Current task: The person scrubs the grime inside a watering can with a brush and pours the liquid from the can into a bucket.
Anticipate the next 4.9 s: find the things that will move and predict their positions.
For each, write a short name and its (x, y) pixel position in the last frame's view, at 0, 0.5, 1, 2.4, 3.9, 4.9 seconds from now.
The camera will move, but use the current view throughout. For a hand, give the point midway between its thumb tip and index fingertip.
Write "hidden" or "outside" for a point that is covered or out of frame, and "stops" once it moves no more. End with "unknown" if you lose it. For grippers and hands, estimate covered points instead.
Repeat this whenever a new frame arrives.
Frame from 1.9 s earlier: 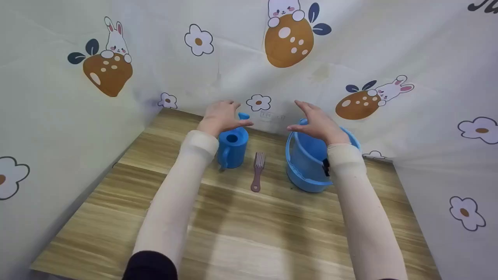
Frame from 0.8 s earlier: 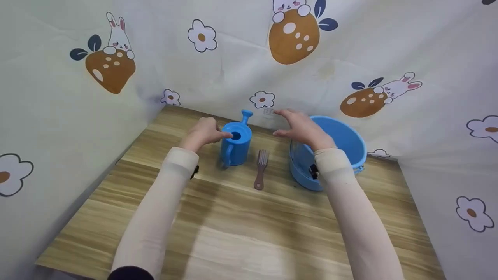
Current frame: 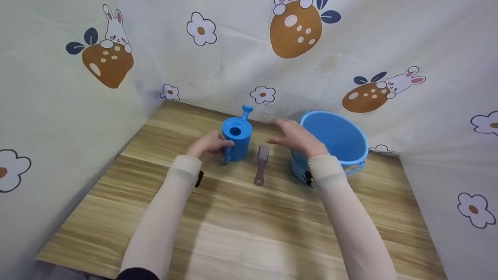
brown scrub brush with white bristles: (261, 165) (261, 165) (261, 165) (260, 165) (271, 148) (257, 122)
right hand: (264, 134) (261, 141) (259, 145) (260, 168) (273, 155) (271, 125)

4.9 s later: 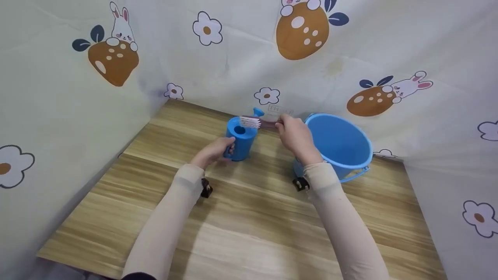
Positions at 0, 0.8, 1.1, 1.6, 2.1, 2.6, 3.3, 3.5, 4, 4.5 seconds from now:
blue watering can: (241, 138) (245, 135) (245, 136) (243, 135) (243, 135) (248, 133) (251, 134) (251, 129) stops
left hand: (229, 145) (235, 145) (234, 145) (232, 143) (232, 144) (238, 143) (246, 145) (248, 142) stops
right hand: (274, 127) (272, 125) (269, 122) (263, 117) (260, 113) (258, 119) (259, 125) stops

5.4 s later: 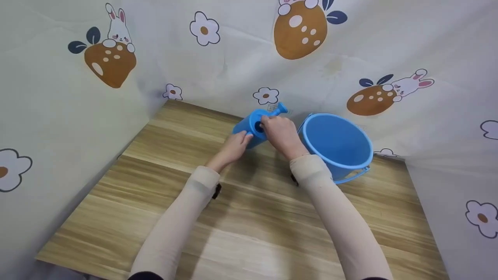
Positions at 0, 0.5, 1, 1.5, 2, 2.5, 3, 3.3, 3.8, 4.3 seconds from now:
right hand: (259, 127) (258, 128) (256, 130) (254, 131) (254, 128) (252, 128) (254, 130) (255, 131) (254, 134) (251, 135)

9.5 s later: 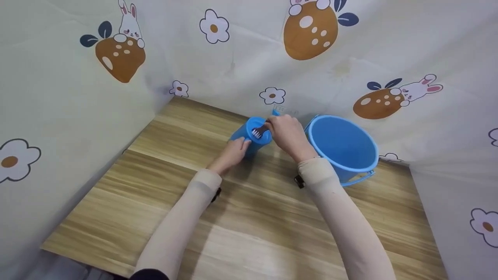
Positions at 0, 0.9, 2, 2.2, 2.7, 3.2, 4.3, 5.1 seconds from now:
brown scrub brush with white bristles: (264, 129) (271, 123) (290, 130) (285, 137) (281, 143) (277, 143) (274, 155) (274, 156)
right hand: (261, 126) (272, 119) (297, 122) (290, 129) (285, 137) (279, 141) (268, 169) (268, 175)

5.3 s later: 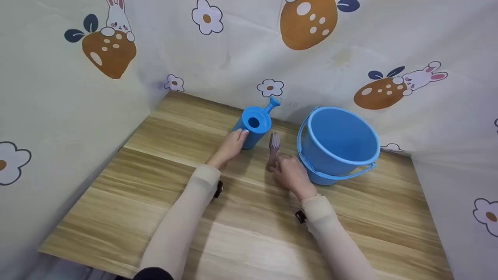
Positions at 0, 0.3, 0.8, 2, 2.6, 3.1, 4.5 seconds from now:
blue watering can: (252, 127) (257, 118) (265, 105) (302, 94) (316, 94) (321, 99) (329, 98)
left hand: (244, 138) (247, 129) (255, 118) (293, 110) (311, 110) (316, 114) (324, 119)
right hand: (270, 168) (283, 162) (344, 141) (368, 140) stops

